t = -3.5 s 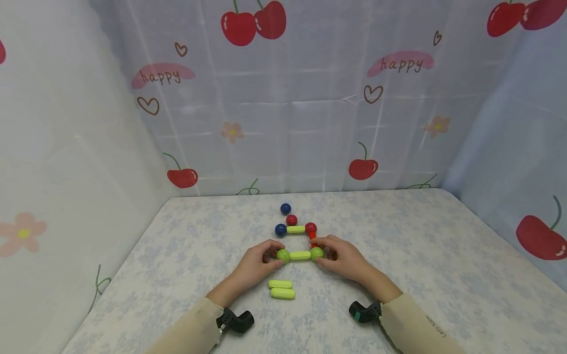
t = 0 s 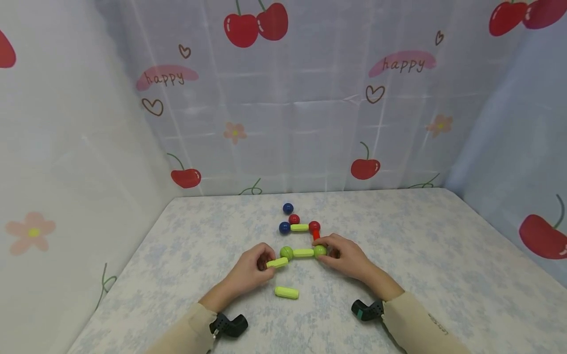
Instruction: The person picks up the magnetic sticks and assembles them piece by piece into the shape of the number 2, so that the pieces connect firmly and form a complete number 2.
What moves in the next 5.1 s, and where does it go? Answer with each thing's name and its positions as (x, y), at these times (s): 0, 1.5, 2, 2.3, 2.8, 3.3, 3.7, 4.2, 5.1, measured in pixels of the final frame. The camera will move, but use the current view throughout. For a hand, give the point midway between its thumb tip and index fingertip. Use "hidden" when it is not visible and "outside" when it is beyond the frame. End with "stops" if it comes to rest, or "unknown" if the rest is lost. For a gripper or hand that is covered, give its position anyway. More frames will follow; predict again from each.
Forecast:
lime green magnetic stick: (277, 263) (284, 266) (288, 268) stops
left hand: (277, 265) (288, 268) (290, 271) (290, 271) (287, 265) (283, 232) (295, 214) stops

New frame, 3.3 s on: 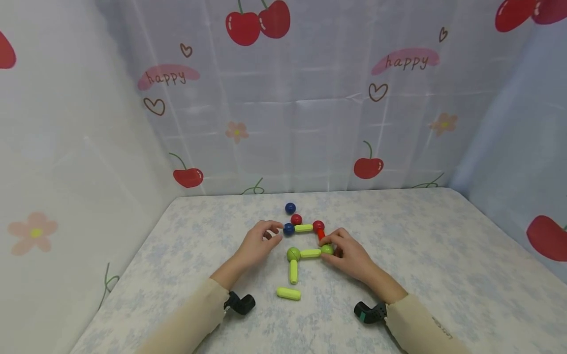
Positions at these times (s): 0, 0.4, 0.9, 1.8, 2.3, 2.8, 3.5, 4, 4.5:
red magnetic ball: (296, 220) (296, 220) (298, 219) (294, 214) (280, 208) (278, 233) (279, 263) (281, 267) (281, 274)
left hand: (286, 232) (298, 214) (302, 213) (300, 212) (285, 205) (283, 231) (283, 263) (285, 266) (287, 275)

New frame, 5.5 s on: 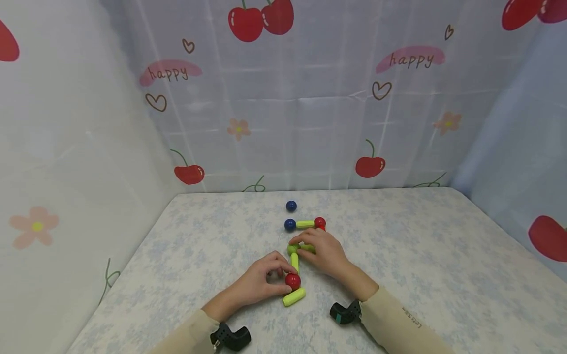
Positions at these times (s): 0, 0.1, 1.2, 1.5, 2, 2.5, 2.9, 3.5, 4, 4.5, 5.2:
lime green magnetic stick: (294, 297) (294, 297) (294, 297) (294, 297) (294, 297) (294, 299) (297, 300) (299, 297) (311, 277) (317, 278) (314, 280)
right hand: (296, 248) (296, 248) (299, 243) (301, 241) (303, 285) (305, 295) (306, 298) (309, 294) (321, 276) stops

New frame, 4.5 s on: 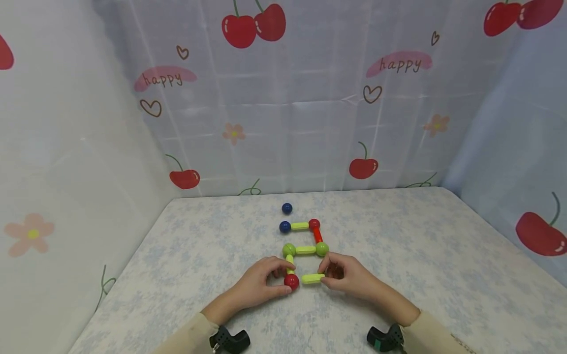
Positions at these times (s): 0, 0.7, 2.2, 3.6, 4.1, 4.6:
right hand: (322, 277) (320, 279) (311, 233) (288, 209) (290, 210) (291, 204)

